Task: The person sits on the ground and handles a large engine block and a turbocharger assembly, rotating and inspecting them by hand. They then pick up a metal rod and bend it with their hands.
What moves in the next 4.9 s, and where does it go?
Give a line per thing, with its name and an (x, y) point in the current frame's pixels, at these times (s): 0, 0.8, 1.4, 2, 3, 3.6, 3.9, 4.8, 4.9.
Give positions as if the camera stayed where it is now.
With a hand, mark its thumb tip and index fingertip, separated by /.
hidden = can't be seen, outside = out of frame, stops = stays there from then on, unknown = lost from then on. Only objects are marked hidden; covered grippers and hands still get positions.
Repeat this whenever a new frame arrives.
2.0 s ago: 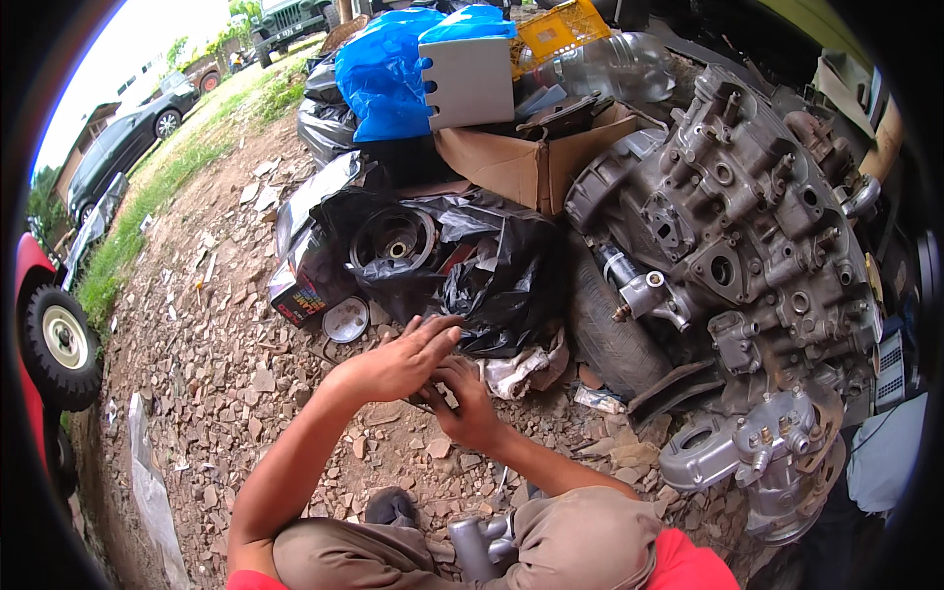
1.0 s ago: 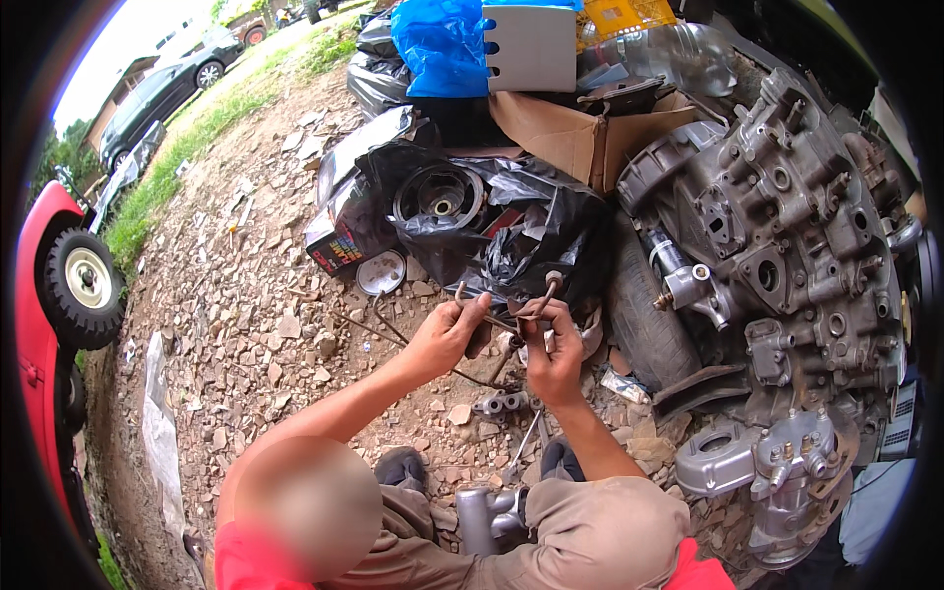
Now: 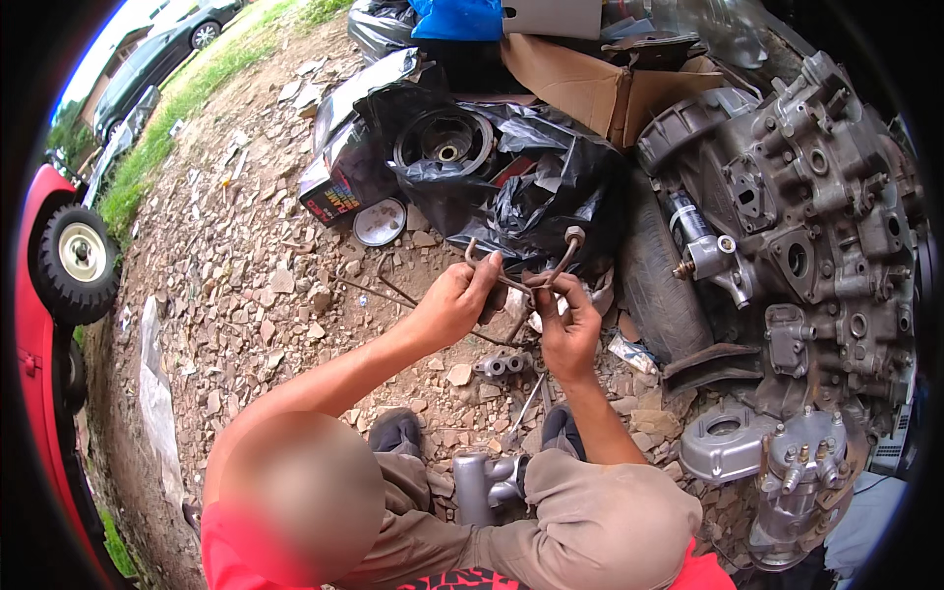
bent rusty metal pipe assembly: (499, 341) (526, 339) (446, 327) (436, 335) (429, 336) (430, 335) (430, 337) stops
small brown sandpaper piece: (540, 282) (558, 271) (594, 255) (553, 264) (577, 252) (579, 261) (580, 261) (587, 261) (565, 272)
left hand: (493, 258)/(489, 311) (397, 201)/(403, 213) (384, 184)/(394, 239) (396, 207)/(401, 268) (388, 213)/(390, 272) (396, 216)/(396, 275) (401, 215)/(401, 274) (406, 214)/(405, 276) (415, 215)/(413, 278)
right hand: (540, 288)/(539, 280) (553, 277)/(552, 271) (603, 257)/(586, 257) (571, 263)/(560, 254) (577, 258)/(565, 253) (573, 270)/(564, 261) (578, 266)/(567, 259) (593, 259)/(574, 259) (578, 264)/(560, 264)

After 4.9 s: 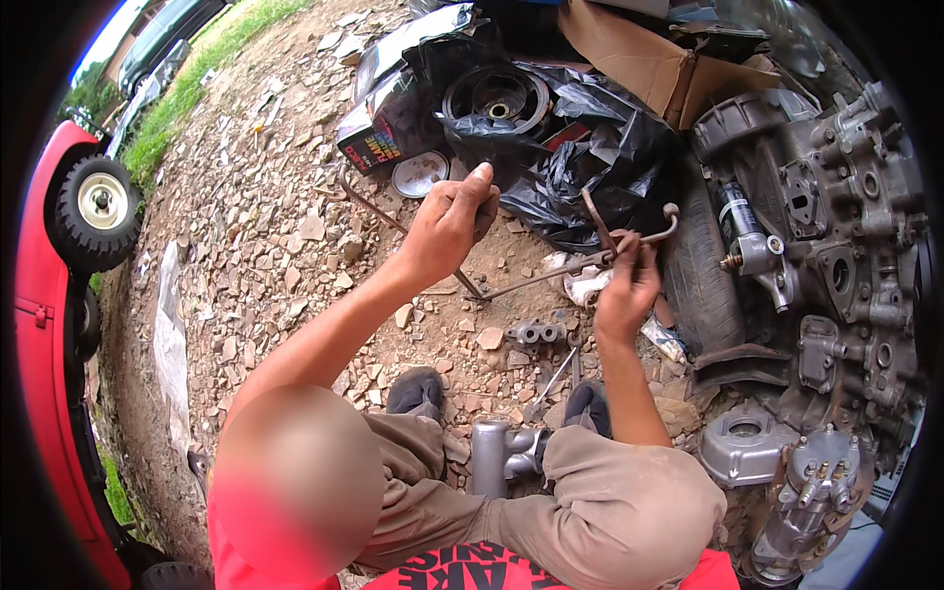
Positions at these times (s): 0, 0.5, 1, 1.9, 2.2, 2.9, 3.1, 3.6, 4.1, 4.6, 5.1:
bent rusty metal pipe assembly: (485, 296) (486, 293) (478, 294) (479, 295) (477, 294) (469, 291) (477, 295) (473, 291) (472, 295) (468, 258) (472, 294)
small brown sandpaper piece: (622, 245) (633, 234) (597, 243) (587, 248) (583, 246) (610, 232) (587, 249) (591, 262) (591, 251) (630, 242) (650, 291)
left hand: (479, 162)/(468, 229) (437, 154)/(433, 217) (444, 161)/(442, 223) (438, 160)/(437, 219) (435, 158)/(433, 219) (431, 152)/(431, 214) (444, 152)/(444, 212) (437, 144)/(436, 204) (453, 151)/(450, 209) (528, 292)/(544, 274) (564, 319)/(541, 322)
right hand: (637, 238)/(618, 236) (640, 232)/(624, 228) (614, 239)/(597, 239) (611, 243)/(593, 238) (606, 241)/(589, 241) (621, 231)/(597, 232) (595, 243)/(580, 243) (596, 267)/(586, 263) (592, 252)/(605, 230) (624, 251)/(636, 242) (637, 298)/(643, 292)

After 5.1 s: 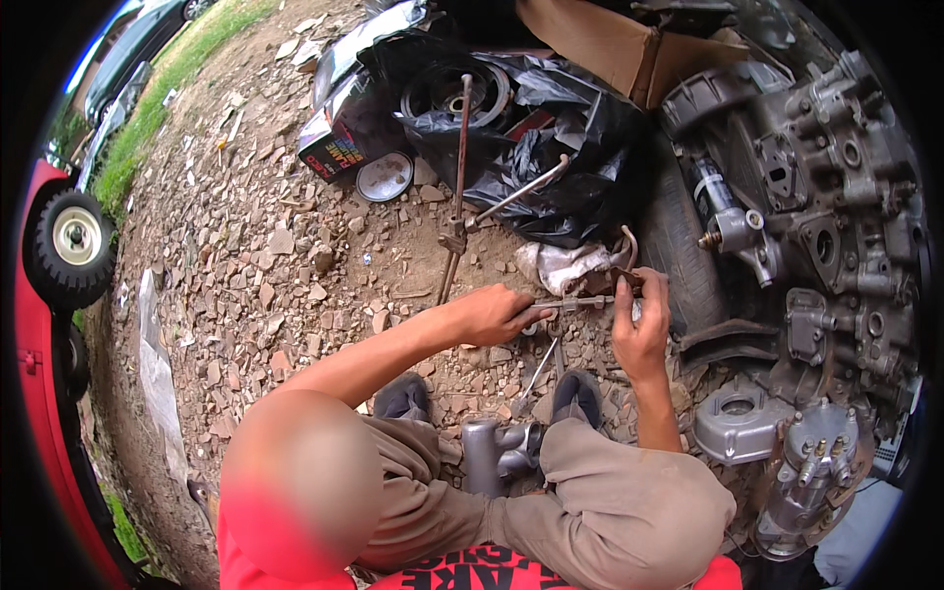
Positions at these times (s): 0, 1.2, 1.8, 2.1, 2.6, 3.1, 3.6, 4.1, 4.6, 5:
bent rusty metal pipe assembly: (447, 295) (348, 366) (356, 281) (341, 278) (276, 309) (277, 312) (293, 280) (409, 310) (400, 303) (419, 311)
small brown sandpaper piece: (630, 277) (479, 324) (465, 165) (488, 151) (459, 194) (456, 169) (492, 170) (532, 145) (472, 266) (487, 234)
left hand: (543, 313)/(520, 316) (482, 341)/(470, 372) (496, 213)/(503, 227) (515, 233)/(506, 248) (474, 238)/(464, 248) (481, 260)/(461, 272) (458, 272)/(427, 303) (428, 223)/(426, 289) (417, 194)/(390, 262) (309, 156)/(394, 166)
right hand: (617, 285)/(623, 279) (489, 334)/(490, 311) (473, 176)/(478, 165) (487, 163)/(505, 158) (461, 198)/(467, 184) (463, 195)/(456, 179) (510, 173)/(492, 175) (532, 164)/(518, 159) (480, 267)/(468, 286) (473, 231)/(466, 261)

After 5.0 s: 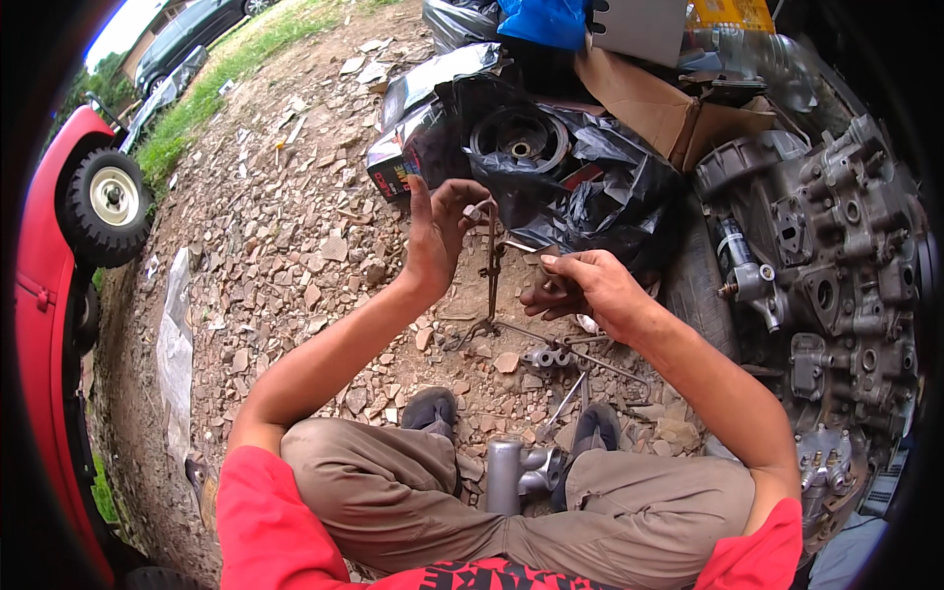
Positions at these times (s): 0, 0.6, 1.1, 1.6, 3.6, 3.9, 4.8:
bent rusty metal pipe assembly: (490, 322) (478, 328) (477, 319) (476, 326) (489, 326) (473, 305) (481, 309)
small brown sandpaper piece: (552, 265) (529, 276) (539, 283) (552, 284) (547, 281) (626, 223) (611, 220)
left hand: (416, 173)/(483, 197) (491, 172)/(481, 228) (514, 195)/(506, 239) (509, 192)/(499, 235) (521, 200)/(514, 234) (450, 158)/(449, 201) (487, 201)/(471, 226)
right hand: (542, 261)/(531, 286) (519, 267)/(520, 301) (526, 253)/(525, 294) (543, 280)/(552, 311) (536, 273)/(560, 290) (612, 208)/(629, 236) (596, 221)/(605, 226)

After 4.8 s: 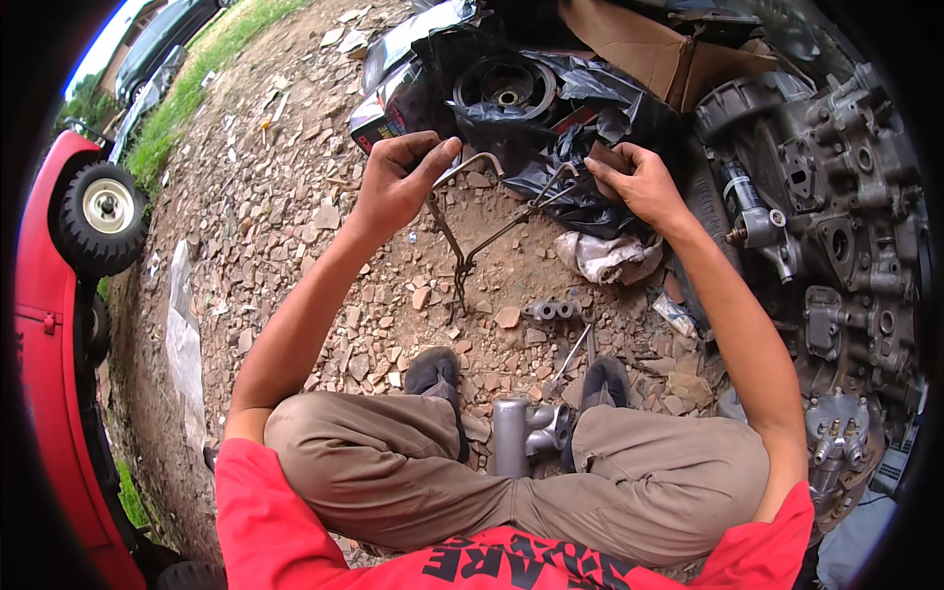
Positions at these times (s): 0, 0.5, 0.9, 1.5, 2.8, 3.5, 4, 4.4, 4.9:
bent rusty metal pipe assembly: (465, 261) (469, 263) (463, 265) (461, 266) (467, 272) (521, 275) (524, 273) (510, 268) (497, 300)
small brown sandpaper piece: (606, 162) (585, 173) (563, 172) (569, 165) (575, 175) (564, 145) (578, 169) (523, 252) (522, 264)
left hand: (461, 145)/(449, 175) (443, 128)/(435, 163) (377, 109)/(380, 129) (385, 116)/(387, 135) (385, 114)/(382, 141) (429, 221)/(439, 177) (476, 163)/(473, 167) (529, 164)/(511, 132) (603, 130)/(538, 120)
right hand: (589, 164)/(600, 168) (566, 175)/(579, 176) (540, 171)/(553, 179) (548, 159)/(561, 167) (553, 167)/(561, 179) (537, 152)/(553, 139) (571, 175)/(576, 161) (526, 245)/(523, 234) (502, 257)/(504, 234)

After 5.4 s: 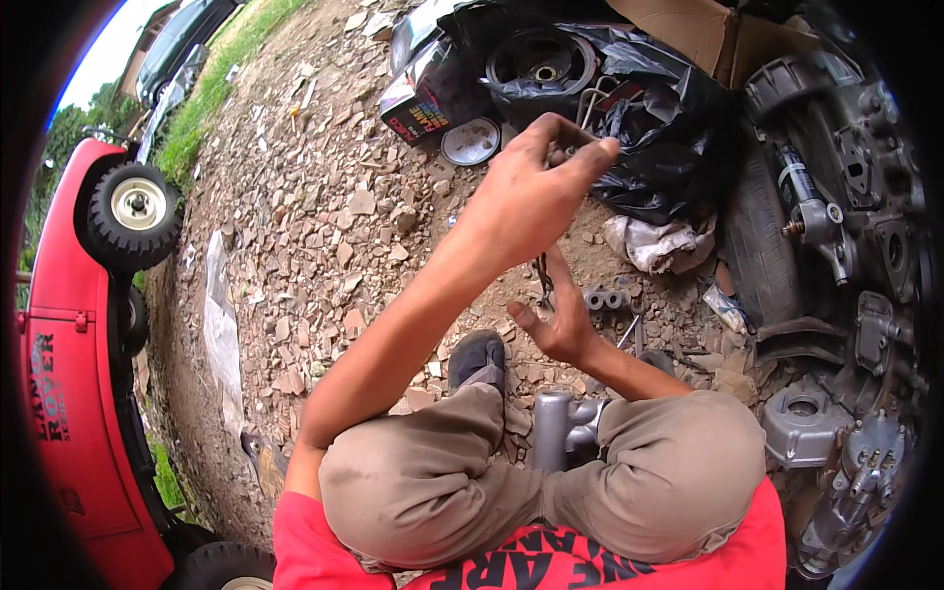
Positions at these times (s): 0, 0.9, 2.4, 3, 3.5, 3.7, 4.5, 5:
bent rusty metal pipe assembly: (543, 268) (554, 248) (564, 252) (547, 265) (556, 256) (607, 209) (568, 258) (550, 274)
small brown sandpaper piece: hidden hidden (590, 222) (575, 220) (604, 213) (610, 223) (603, 250) (606, 252)
left hand: (607, 146)/(581, 149) (490, 122)/(500, 126) (599, 194)/(592, 217) (577, 188)/(583, 216) (577, 193)/(575, 210) (594, 216)/(573, 190) (593, 236)/(568, 188) (596, 246)/(578, 190)
right hand: (510, 305)/(546, 228) (498, 307)/(536, 232) (614, 254)/(597, 213) (618, 267)/(594, 218) (631, 237)/(619, 205) (604, 231)/(597, 213) (593, 233)/(585, 228) (594, 240)/(590, 233)

